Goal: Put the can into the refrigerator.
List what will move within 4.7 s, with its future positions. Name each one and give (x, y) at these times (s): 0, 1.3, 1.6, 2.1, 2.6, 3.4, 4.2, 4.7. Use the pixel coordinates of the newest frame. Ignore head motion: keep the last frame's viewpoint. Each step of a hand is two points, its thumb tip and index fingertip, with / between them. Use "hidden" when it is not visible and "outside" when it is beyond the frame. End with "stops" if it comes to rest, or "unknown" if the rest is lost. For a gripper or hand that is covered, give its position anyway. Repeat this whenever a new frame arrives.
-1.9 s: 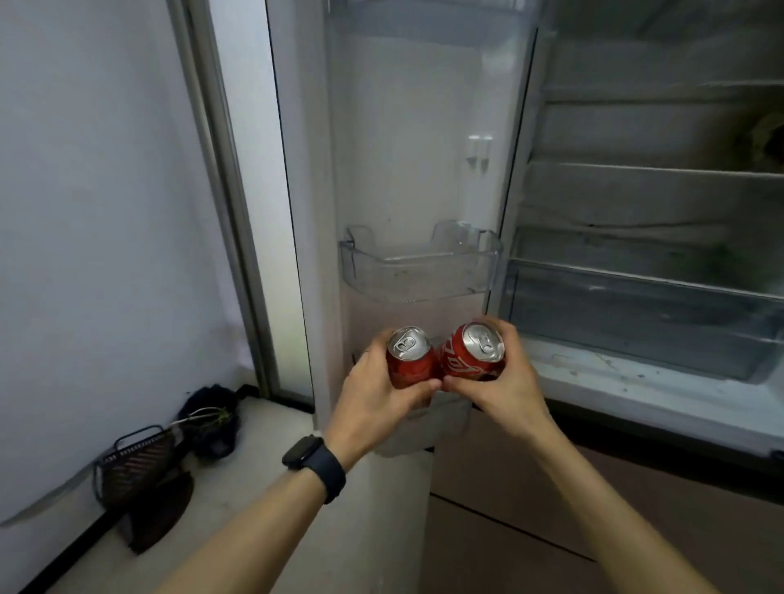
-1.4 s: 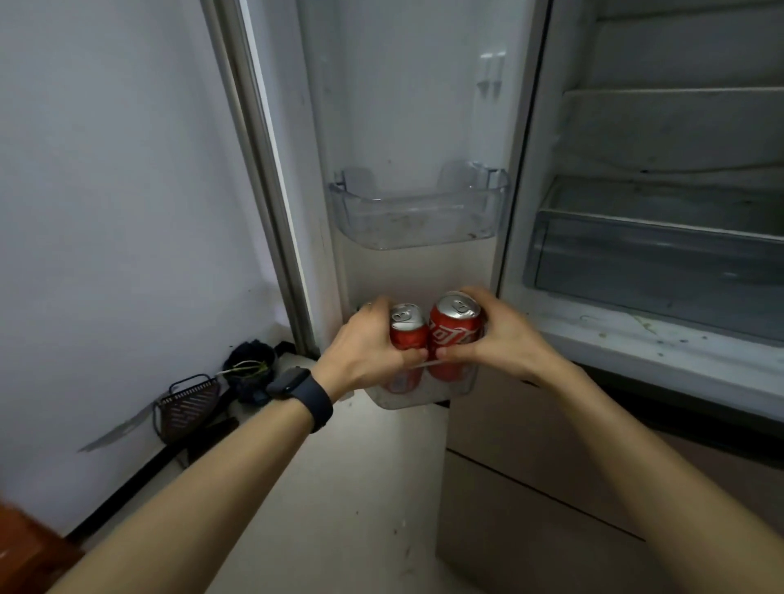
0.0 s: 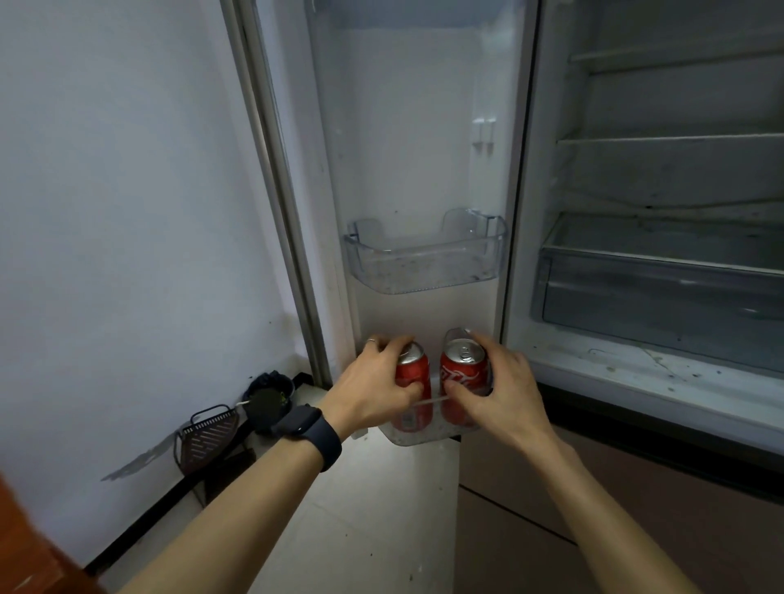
red Coca-Cola can: (412, 383) (419, 387) (418, 365) (416, 361) (405, 368) stops
red Coca-Cola can: (464, 380) (463, 377) (452, 362) (440, 354) (451, 362) stops
left hand: (423, 380)/(412, 328) (432, 387)/(415, 345) (423, 369)/(408, 337) (415, 351)/(402, 330) (357, 444)/(353, 398) unknown
right hand: (448, 382)/(473, 330) (450, 382)/(481, 340) (436, 368)/(454, 336) (444, 356)/(456, 327) (441, 441)/(439, 408) unknown

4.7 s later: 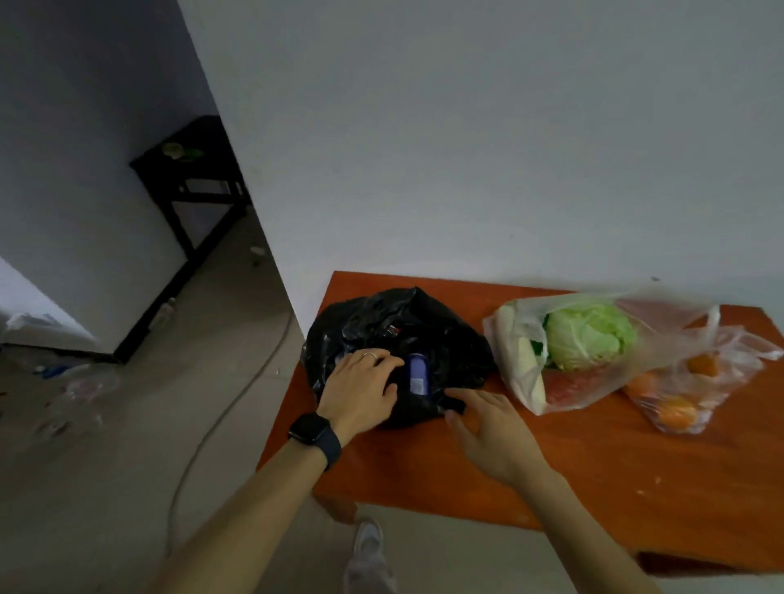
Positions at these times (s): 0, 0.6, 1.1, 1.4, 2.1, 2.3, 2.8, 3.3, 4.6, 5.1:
red Coca-Cola can: hidden hidden (390, 326) (391, 325) (413, 301) (434, 289) outside hidden hidden hidden
blue Pepsi can: (418, 375) (412, 356) (410, 370) (410, 366) (438, 348) (479, 352) outside hidden hidden hidden
left hand: (396, 380)/(400, 353) (393, 330)/(410, 323) (390, 313)/(410, 312) (383, 319)/(406, 313) (421, 315)/(422, 294) (445, 310)/(444, 280) outside unknown
right hand: (450, 411)/(448, 386) (398, 351)/(424, 332) (403, 373)/(426, 350) (397, 368)/(433, 357) (416, 351)/(451, 332) (455, 359)/(502, 335) outside unknown

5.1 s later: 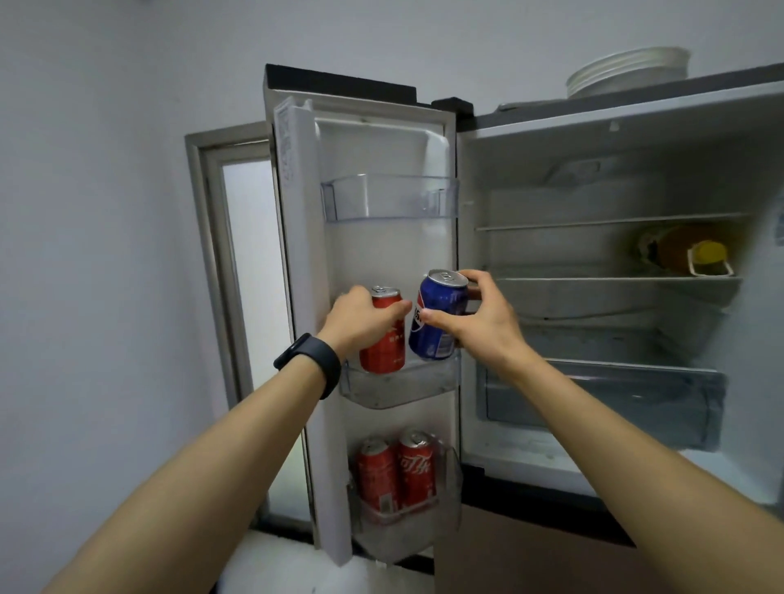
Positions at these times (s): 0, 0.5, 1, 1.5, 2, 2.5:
blue Pepsi can: (439, 315) (426, 332) (423, 329) stops
left hand: (410, 300)/(376, 301) (406, 325)/(370, 295) (392, 335)/(379, 298) (399, 339)/(383, 296) (383, 395)/(375, 349) outside
right hand: (421, 314)/(453, 274) (414, 347)/(432, 303) (401, 338)/(434, 310) (420, 327)/(437, 313) (454, 406)/(451, 383) outside

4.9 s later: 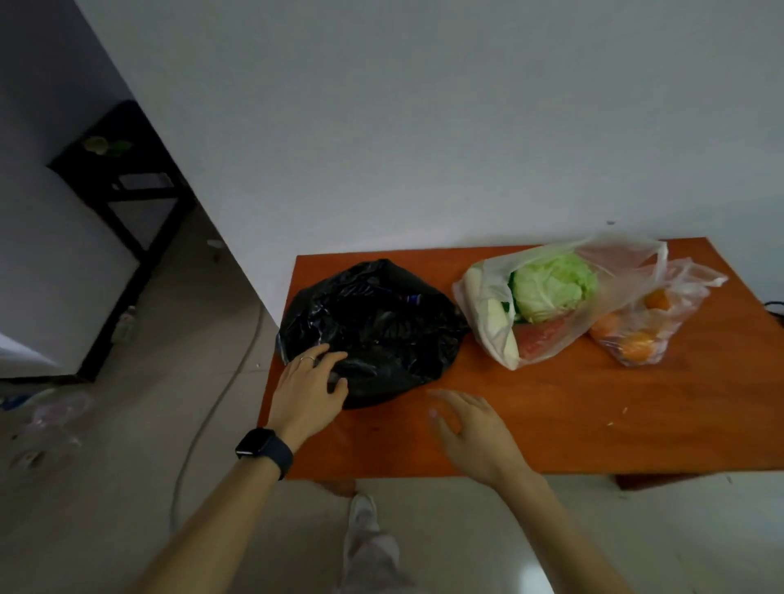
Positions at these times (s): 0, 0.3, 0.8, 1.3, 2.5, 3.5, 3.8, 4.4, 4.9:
red Coca-Cola can: hidden hidden hidden (333, 377) (360, 327) (354, 236) (373, 204) (725, 295) hidden
blue Pepsi can: (413, 299) (413, 299) (413, 299) (413, 299) (404, 314) (396, 291) (432, 279) outside hidden
black plastic bag: (372, 331) (372, 331) (362, 335) (351, 329) (344, 316) (344, 316) (344, 316) (344, 316) hidden
left hand: (345, 378)/(344, 353) (362, 319)/(367, 301) (281, 357)/(299, 321) (308, 366)/(315, 356) (360, 339)/(358, 315) (343, 220)/(339, 225) (359, 209)/(378, 222) (752, 305)/(758, 292) unknown
right hand: (432, 410)/(429, 387) (380, 353)/(397, 330) (357, 361)/(368, 376) (348, 406)/(359, 405) (397, 314)/(406, 299) (377, 288)/(398, 274) (440, 259)/(443, 259) outside unknown

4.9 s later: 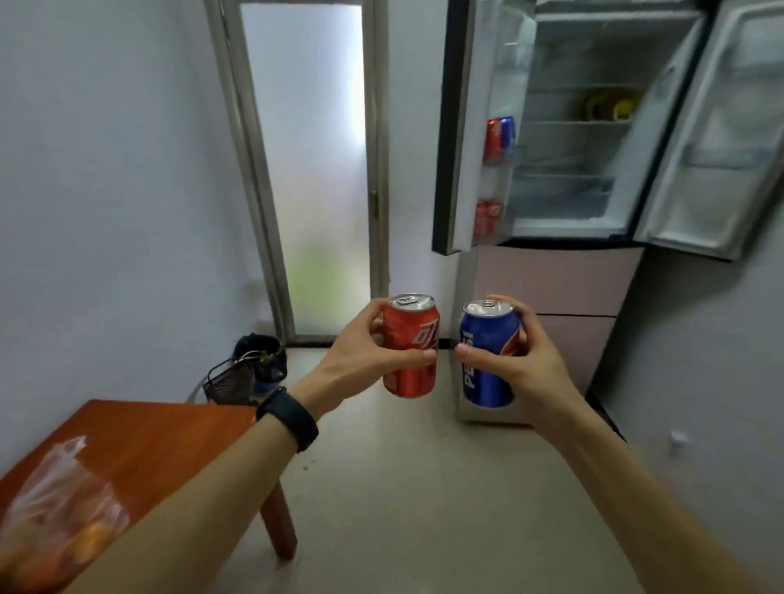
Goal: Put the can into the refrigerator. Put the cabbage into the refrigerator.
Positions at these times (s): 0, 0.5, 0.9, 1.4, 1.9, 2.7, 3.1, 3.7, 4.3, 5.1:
red Coca-Cola can: (410, 345) (560, 219) (570, 123) (568, 3) (544, 26) (533, 34) (535, 34) (568, 35) hidden hidden
blue Pepsi can: (489, 354) (624, 211) (637, 113) (618, 8) (559, 27) (542, 37) (545, 37) (583, 36) hidden hidden
left hand: (433, 353)/(410, 307) (571, 234)/(560, 193) (580, 131)/(565, 104) (573, 5)/outside (544, 25)/(521, 27) (520, 43)/(511, 11) (522, 42)/(510, 8) (490, 144)/(482, 121) (409, 439)/(374, 428) outside
right hand: (463, 353)/(488, 300) (596, 224)/(621, 182) (620, 121)/(640, 86) (607, 7)/outside (546, 17)/(550, 9) (529, 40)/(531, 24) (539, 37)/(533, 24) (541, 123)/(539, 107) (438, 369)/(415, 362) outside

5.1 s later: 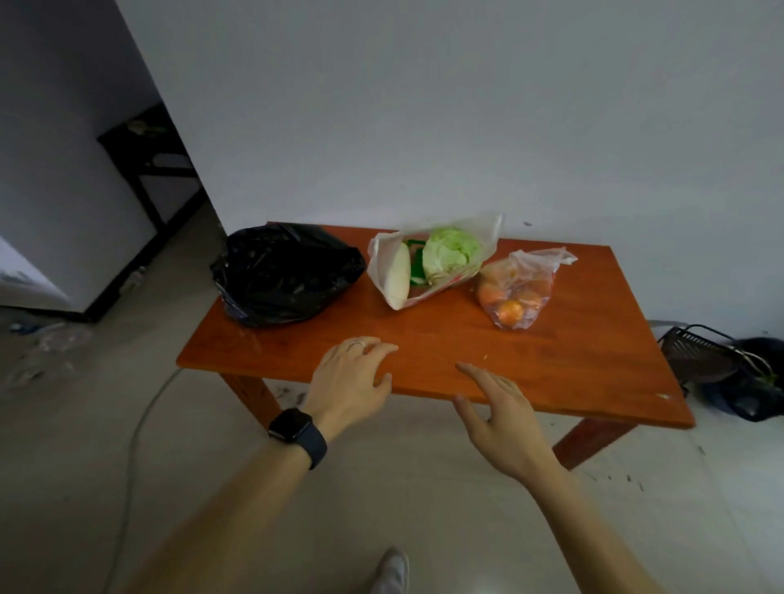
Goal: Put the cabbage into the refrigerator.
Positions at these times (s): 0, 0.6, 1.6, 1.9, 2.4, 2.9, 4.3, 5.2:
green cabbage: (452, 255) (452, 255) (452, 255) (452, 255) (452, 255) (452, 251) (449, 281) (449, 303)
clear plastic bag of vegetables: (429, 265) (429, 265) (430, 269) (433, 281) (431, 257) (426, 253) (423, 280) (423, 252)
left hand: (390, 369)/(396, 337) (391, 245)/(397, 230) (428, 221)/(436, 220) (430, 237)/(442, 236) (432, 224)/(442, 216) (452, 212)/(458, 228) (445, 241)/(451, 248) (463, 263)/(453, 262)
right hand: (456, 392)/(459, 360) (417, 269)/(425, 257) (476, 236)/(475, 233) (486, 258)/(478, 247) (486, 232)/(483, 233) (452, 226)/(479, 230) (439, 271)/(460, 259) (480, 285)/(467, 316)

